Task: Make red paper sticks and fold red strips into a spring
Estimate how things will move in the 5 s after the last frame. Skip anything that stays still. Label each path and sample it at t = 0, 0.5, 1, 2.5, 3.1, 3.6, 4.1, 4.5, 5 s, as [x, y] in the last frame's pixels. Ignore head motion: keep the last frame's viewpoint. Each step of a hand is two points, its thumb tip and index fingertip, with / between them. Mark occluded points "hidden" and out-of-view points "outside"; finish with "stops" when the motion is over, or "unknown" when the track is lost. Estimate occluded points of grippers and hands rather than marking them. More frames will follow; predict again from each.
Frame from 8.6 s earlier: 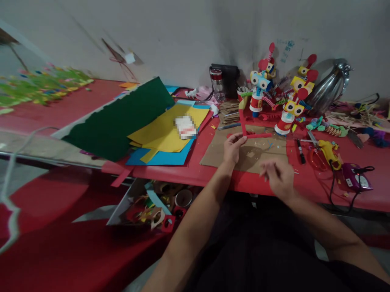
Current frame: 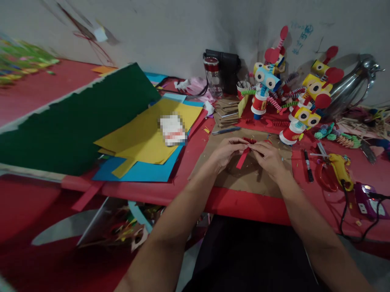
red paper strips joined in a folded spring: [247, 150] [248, 141] [252, 142] [251, 143] [250, 144] [246, 149] [247, 152] [251, 145] [251, 145]
left hand: [248, 147]/[248, 144] [248, 141]/[245, 136] [251, 146]/[251, 139] [251, 146]/[250, 143] [248, 147]/[248, 144] [247, 146]/[246, 145] [250, 149]/[249, 145] [252, 147]/[250, 139] [253, 150]/[254, 142]
right hand: [252, 150]/[244, 147] [254, 143]/[259, 134] [251, 146]/[250, 145] [251, 146]/[250, 144] [249, 148]/[246, 144] [253, 151]/[244, 146] [253, 150]/[245, 146] [250, 148]/[248, 139] [253, 146]/[250, 142]

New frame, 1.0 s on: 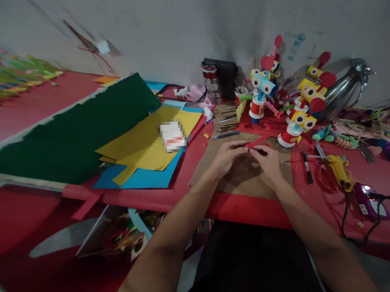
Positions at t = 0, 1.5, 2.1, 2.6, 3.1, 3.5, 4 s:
red paper strips joined in a folded spring: [250, 146] [249, 147] [248, 147] [245, 153] [246, 155] [249, 149] [250, 149]

